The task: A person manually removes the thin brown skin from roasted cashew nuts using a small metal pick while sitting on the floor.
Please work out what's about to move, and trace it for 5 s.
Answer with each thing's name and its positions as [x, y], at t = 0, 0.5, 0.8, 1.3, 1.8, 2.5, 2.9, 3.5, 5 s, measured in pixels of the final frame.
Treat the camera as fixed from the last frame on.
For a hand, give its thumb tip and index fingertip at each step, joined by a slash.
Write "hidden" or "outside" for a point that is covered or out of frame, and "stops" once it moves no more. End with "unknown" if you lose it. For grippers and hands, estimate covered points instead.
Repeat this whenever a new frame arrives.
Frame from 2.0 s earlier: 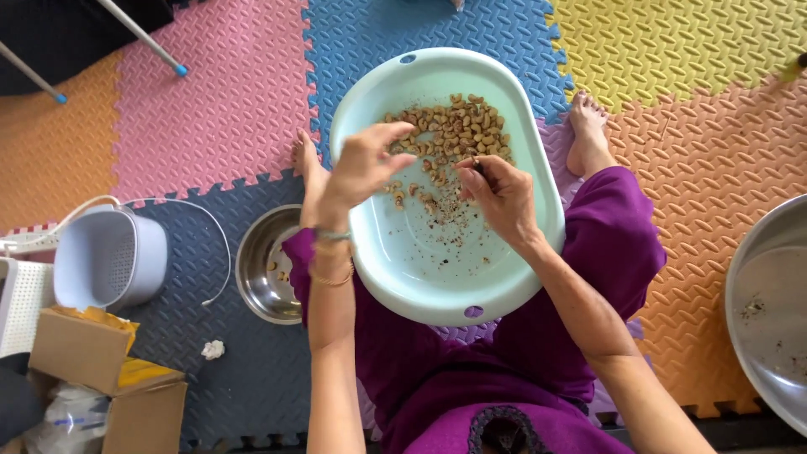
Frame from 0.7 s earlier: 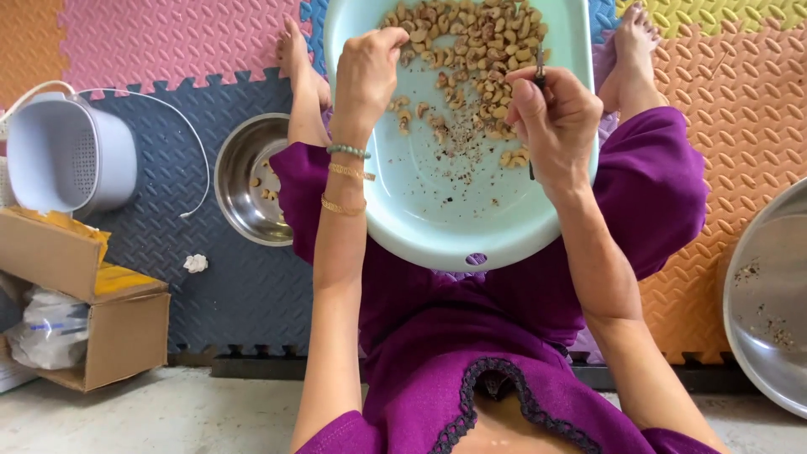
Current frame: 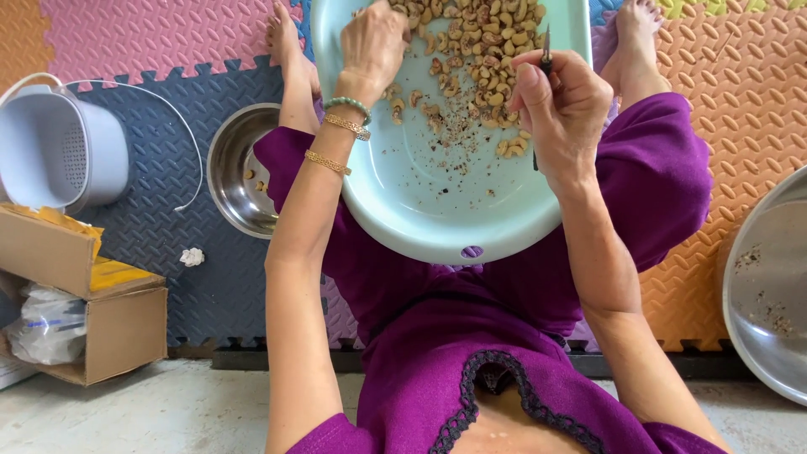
small black-handled peeling knife: [545, 66] [527, 70] [532, 65] [537, 58] [537, 60] [545, 63] [546, 65] [531, 65] [502, 89]
left hand: [400, 32]/[401, 33] [408, 30]/outside [427, 32]/outside [422, 55]/[434, 39] [406, 75]/[412, 67] [423, 54]/[431, 48] [417, 24]/[432, 10] [444, 45]/[450, 30] [366, 341]/[366, 327]
right hand: [521, 73]/[516, 63] [505, 78]/[501, 67] [506, 68]/[502, 62] [511, 63]/[512, 53] [512, 64]/[512, 56] [519, 67]/[518, 58] [519, 73]/[521, 63] [505, 73]/[507, 60] [465, 98]/[467, 94]

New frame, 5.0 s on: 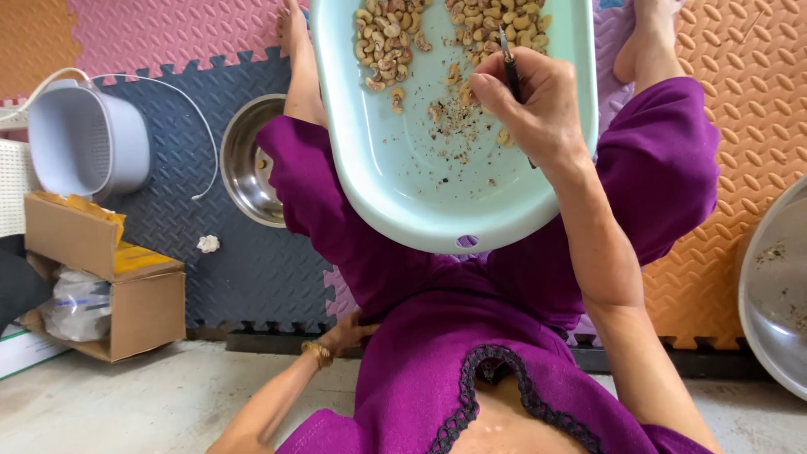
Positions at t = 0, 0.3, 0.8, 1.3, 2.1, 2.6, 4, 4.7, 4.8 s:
small black-handled peeling knife: [512, 76] [513, 78] [515, 57] [524, 39] [509, 23] [476, 70] [475, 67] [482, 47] [494, 39]
cashew nut: hidden hidden [466, 73] [470, 57] [457, 38] [457, 36] [453, 41] [454, 43] [457, 49]
left hand: [380, 332]/[381, 318] [376, 330]/[371, 325] [459, 100]/[461, 46] [463, 92]/[466, 47] [453, 70]/[451, 38] [448, 67]/[444, 34] [441, 67]/[440, 41] [443, 72]/[441, 44] [447, 78]/[445, 50]
right hand: [473, 87]/[475, 82] [474, 87]/[478, 82] [476, 69]/[477, 64] [478, 56]/[480, 48] [490, 39]/[482, 21] [469, 79]/[469, 46] [471, 75]/[466, 60] [479, 58]/[481, 37] [483, 52]/[487, 25]

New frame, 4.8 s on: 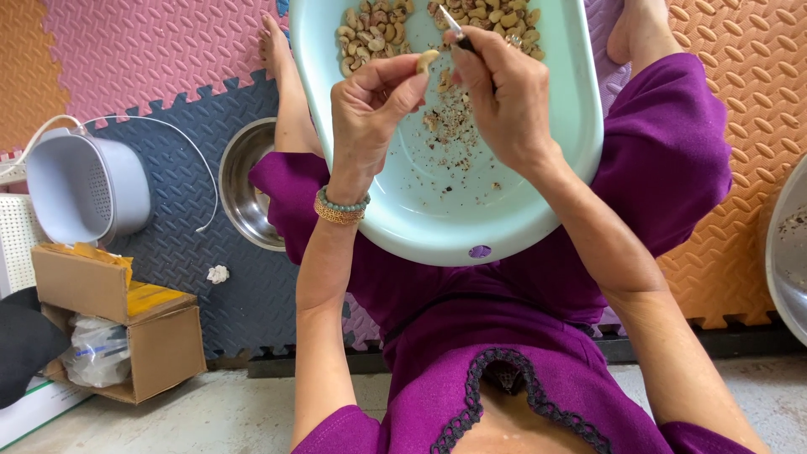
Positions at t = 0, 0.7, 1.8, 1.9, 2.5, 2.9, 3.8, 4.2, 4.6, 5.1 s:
small black-handled peeling knife: [465, 43] [474, 70] [444, 84] [443, 84] [463, 75] [469, 75] [458, 103] [449, 103] stops
cashew nut: [427, 58] [434, 65] [415, 62] [414, 62] [427, 74] [429, 87] [412, 84] stops
left hand: [421, 89]/[416, 60] [433, 95]/[423, 52] [405, 86]/[401, 54] [404, 86]/[400, 54] [429, 98]/[421, 69] [416, 101]/[417, 58] [416, 115]/[409, 64] [417, 117]/[412, 68] stops
right hand: [456, 57]/[456, 30] [442, 83]/[445, 72] [440, 90]/[441, 74] [438, 90]/[441, 74] [433, 86]/[437, 56] [441, 87]/[442, 70] [452, 116]/[443, 93] [448, 119]/[431, 89] [448, 116]/[434, 88] [446, 112]/[435, 88]

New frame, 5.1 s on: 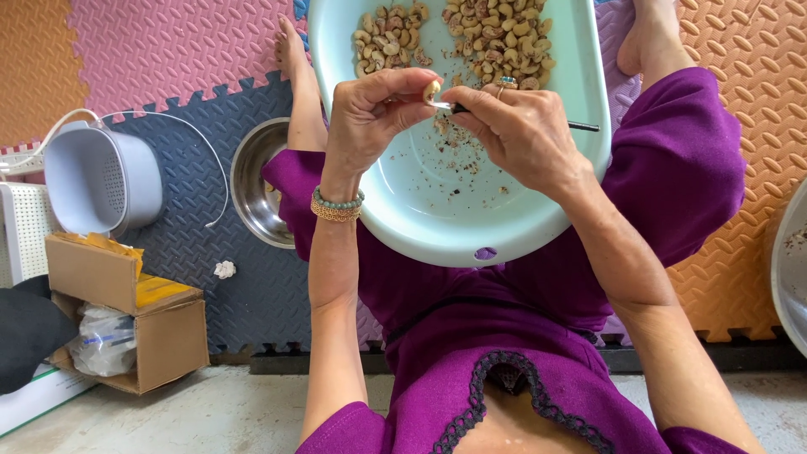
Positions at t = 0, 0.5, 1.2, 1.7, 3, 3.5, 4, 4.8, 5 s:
small black-handled peeling knife: [459, 108] [458, 108] [457, 103] [466, 108] [461, 99] [454, 102] [480, 93] [502, 77] [518, 67]
cashew nut: [431, 91] [432, 92] [431, 93] [428, 94] [424, 94] [427, 93] [413, 87] [460, 86] [469, 76]
left hand: [432, 118]/[429, 77] [438, 122]/[433, 79] [435, 122]/[430, 80] [429, 125]/[425, 81] [424, 121]/[420, 75] [428, 121]/[424, 78] [419, 111]/[409, 73] [455, 105]/[453, 75] [456, 96]/[457, 65]
right hand: [457, 117]/[447, 93] [458, 113]/[449, 95] [455, 99]/[452, 80] [456, 118]/[462, 100] [457, 101]/[457, 86] [454, 110]/[455, 99] [456, 102]/[460, 82] [467, 90]/[473, 81] [483, 81]/[485, 75]

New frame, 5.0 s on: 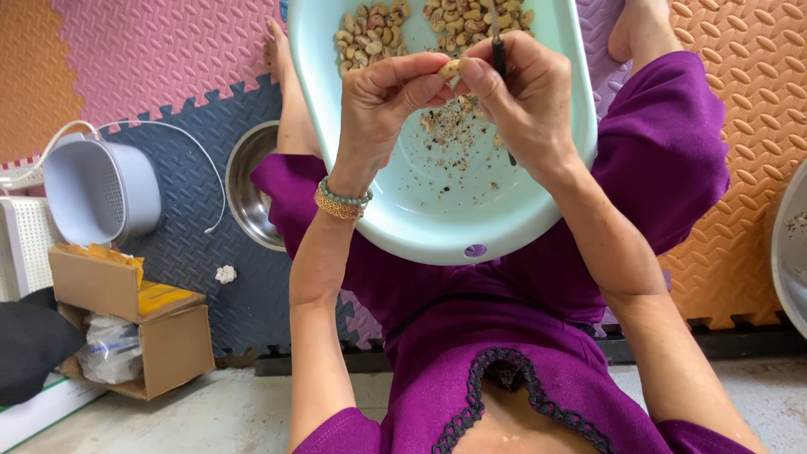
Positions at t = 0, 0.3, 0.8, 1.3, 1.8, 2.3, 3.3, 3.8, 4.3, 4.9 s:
small black-handled peeling knife: [499, 58] [493, 61] [451, 73] [451, 74] [447, 73] [448, 63] [450, 65] [444, 68] stops
cashew nut: [450, 69] [445, 70] [424, 51] [424, 49] [422, 49] [419, 48] [420, 51] [423, 55] [418, 50] [417, 51]
left hand: [439, 91]/[437, 59] [437, 93]/[433, 62] [416, 81]/[408, 57] [416, 81]/[408, 58] [417, 81]/[407, 60] [414, 78]/[404, 58] [410, 76]/[402, 43] [420, 79]/[414, 57] [411, 78]/[405, 56] [415, 79]/[406, 60]
right hand: [463, 74]/[467, 67] [460, 68]/[460, 54] [449, 77]/[444, 54] [446, 80]/[442, 61] [443, 76]/[444, 58] [452, 61]/[453, 41] [452, 75]/[439, 49] [444, 77]/[438, 48] stops

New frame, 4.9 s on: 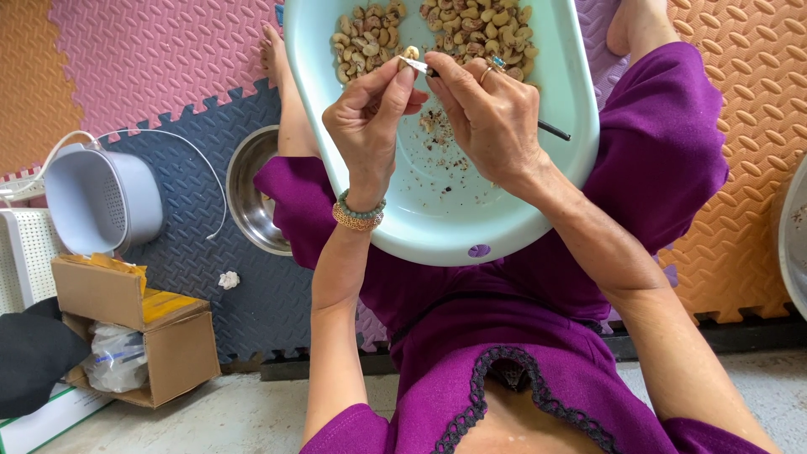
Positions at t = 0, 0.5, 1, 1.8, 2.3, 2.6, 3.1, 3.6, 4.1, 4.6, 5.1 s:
small black-handled peeling knife: [434, 73] [432, 69] [441, 53] [438, 72] [438, 68] [439, 68] [438, 71] [438, 69] [437, 74] [433, 68] [436, 68]
cashew nut: [410, 55] [408, 55] [420, 69] [407, 54] [408, 58] [412, 58] [412, 52] [414, 56] stops
right hand: [436, 75]/[430, 55] [433, 73]/[429, 52] [439, 60]/[435, 35] [437, 78]/[433, 55] [442, 78]/[434, 61] [444, 77]/[434, 61] [439, 79]/[433, 54] [443, 70]/[437, 51] [435, 79]/[432, 59] [437, 72]/[434, 52] [444, 65]/[442, 48]

